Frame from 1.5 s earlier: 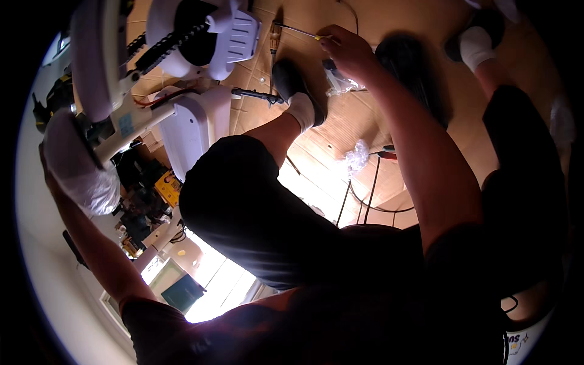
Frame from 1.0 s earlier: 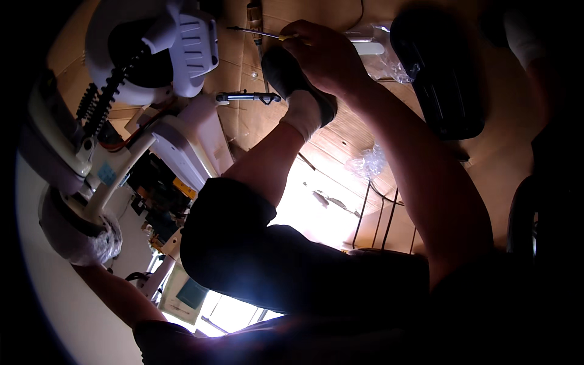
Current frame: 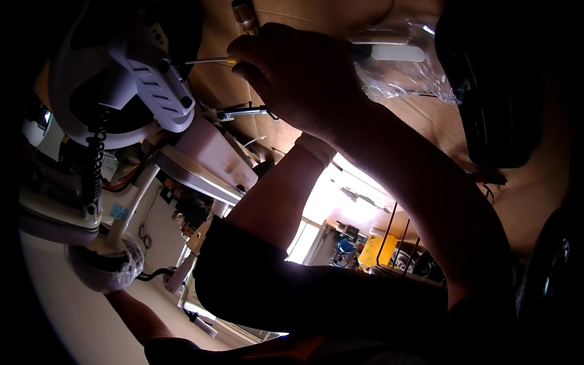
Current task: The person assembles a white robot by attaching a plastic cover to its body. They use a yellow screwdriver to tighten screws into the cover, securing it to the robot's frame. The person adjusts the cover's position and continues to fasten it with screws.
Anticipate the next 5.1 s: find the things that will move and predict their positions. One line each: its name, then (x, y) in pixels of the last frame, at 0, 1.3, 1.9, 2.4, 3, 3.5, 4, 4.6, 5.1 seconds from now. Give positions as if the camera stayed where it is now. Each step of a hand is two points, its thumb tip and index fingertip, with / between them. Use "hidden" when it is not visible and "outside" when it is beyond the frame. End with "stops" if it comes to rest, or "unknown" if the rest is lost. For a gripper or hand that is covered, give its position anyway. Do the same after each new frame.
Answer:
yellow and black screwdriver: (228, 61) (211, 67) (208, 78) (192, 71) (191, 64) (185, 65) (193, 58) (203, 50) (243, 26)
right hand: (243, 72)/(243, 56) (241, 85)/(228, 65) (216, 93)/(227, 80) (219, 96)/(219, 81) (222, 74)/(228, 72) (222, 85)/(221, 74) (209, 101)/(212, 91) (209, 49)/(221, 41) (242, 26)/(252, 20)

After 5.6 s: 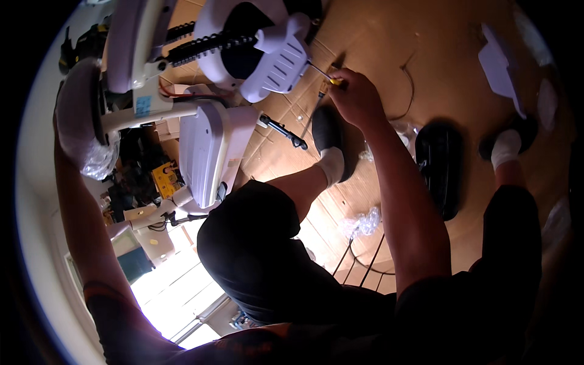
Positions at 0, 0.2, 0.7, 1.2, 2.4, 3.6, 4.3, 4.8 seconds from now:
left hand: (92, 84)/(92, 60) (100, 82)/(101, 56) (105, 90)/(104, 60) (95, 87)/(96, 65) (98, 84)/(99, 63) (98, 78)/(101, 55) (92, 80)/(96, 58) (93, 74)/(98, 53)

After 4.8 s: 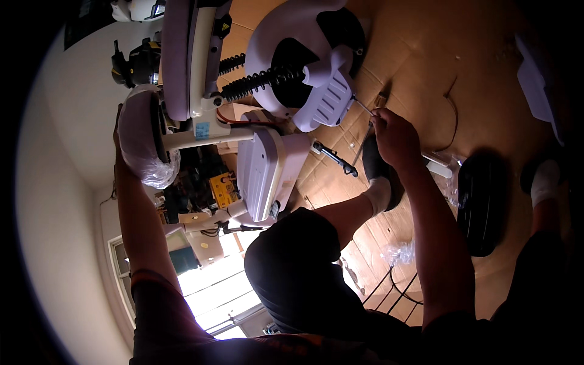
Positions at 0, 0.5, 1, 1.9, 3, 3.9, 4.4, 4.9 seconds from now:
left hand: (153, 105)/(155, 87) (152, 104)/(153, 86) (141, 101)/(152, 88) (153, 111)/(150, 95) (147, 111)/(149, 95) (147, 114)/(143, 101) (127, 132)/(123, 123) (303, 145)/(310, 141)
right hand: (374, 116)/(375, 115) (374, 117)/(375, 115) (375, 117)/(376, 116) (375, 118)/(376, 116) (373, 119)/(375, 116) (374, 120)/(374, 115) (369, 127)/(375, 120) (376, 127)/(374, 117)

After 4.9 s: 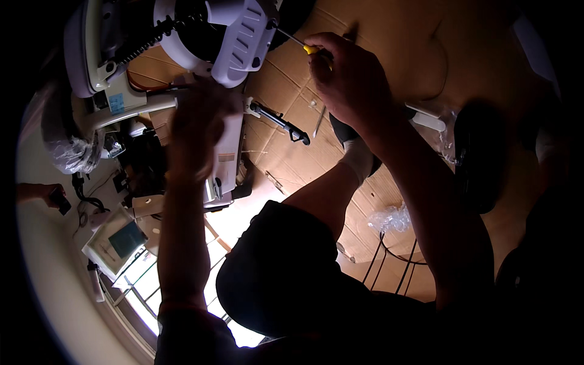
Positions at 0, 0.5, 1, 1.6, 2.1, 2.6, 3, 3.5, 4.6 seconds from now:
yellow and black screwdriver: (308, 48) (297, 37) (303, 53) (304, 49) (320, 66) (329, 45) (349, 49) (355, 54) (264, 12)
lavender ribbed plastic cover: (243, 38) (243, 38) (243, 38) (243, 38) (243, 38) (243, 38) (241, 20) (242, 20) (235, 30)
small black screw: (272, 25) (261, 24) (266, 32) (259, 34) (286, 62) (315, 49) (337, 57) (342, 64) hidden
left hand: (209, 98)/(221, 92) (251, 31)/(272, 21) (257, 36)/(275, 30) (251, 39)/(266, 38) (276, 62)/(291, 63) (255, 43)/(301, 52) (220, 41)/(257, 27) (219, 41)/(259, 32) (220, 53)/(255, 51)
right hand: (315, 56)/(312, 44) (307, 46)/(313, 34) (306, 61)/(307, 45) (304, 67)/(320, 55) (330, 88)/(334, 64) (322, 58)/(333, 49) (339, 61)/(346, 56) (346, 69)/(353, 62) (268, 18)/(273, 14)

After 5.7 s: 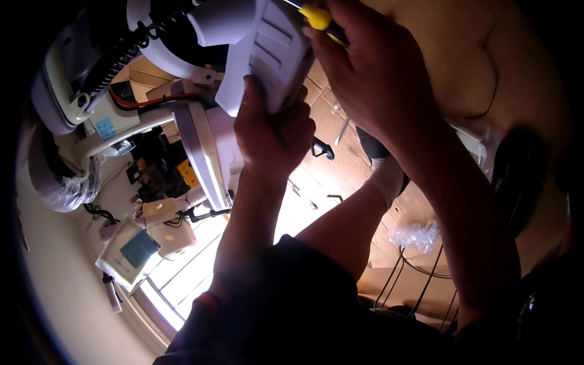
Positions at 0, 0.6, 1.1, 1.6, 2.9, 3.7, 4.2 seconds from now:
yellow and black screwdriver: (314, 16) (423, 80) (391, 107) (404, 94) (419, 105) outside (430, 105)
lavender ribbed plastic cover: (265, 50) (266, 39) (251, 13) (260, 30) (255, 44) (274, 46) (340, 91)
left hand: (240, 77)/(298, 78) (238, 64)/(282, 96) (224, 47)/(267, 63) (288, 47)/outside (249, 18)/outside (269, 65)/(307, 61) (335, 145)/(343, 100)
right hand: (320, 34)/(327, 21) (404, 93)/(403, 92) (393, 134)/(386, 123) (407, 120)/(399, 108) (420, 125)/(414, 117) outside (416, 79)/(410, 71)

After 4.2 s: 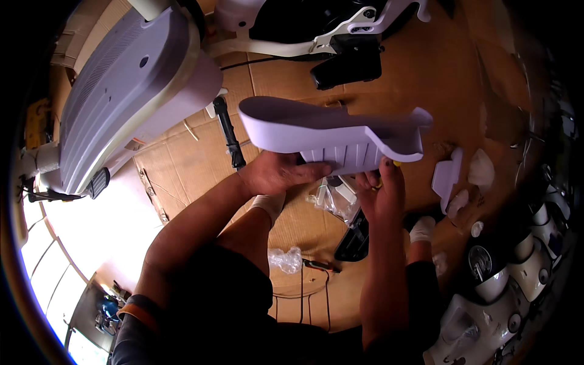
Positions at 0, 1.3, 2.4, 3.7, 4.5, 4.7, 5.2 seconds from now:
yellow and black screwdriver: (387, 173) (386, 176) (378, 104) (341, 118) (253, 127) (256, 139) (261, 127)
lavender ribbed plastic cover: (336, 137) (337, 132) (325, 62) stops
small black screw: hidden hidden hidden hidden (233, 83) (243, 91) (248, 74)
left hand: (329, 172)/(331, 142) (330, 171)/(335, 138) (325, 80)/(310, 97) (294, 80)/(318, 103) (231, 90)/(278, 114) (239, 93)/(281, 127) (230, 69)/(297, 99)
right hand: (390, 161)/(382, 153) (387, 149)/(387, 143) (383, 65)/(374, 75) (326, 123)/(329, 113) (325, 142)/(338, 107) (360, 75)/(370, 51) (381, 81)/(395, 76)

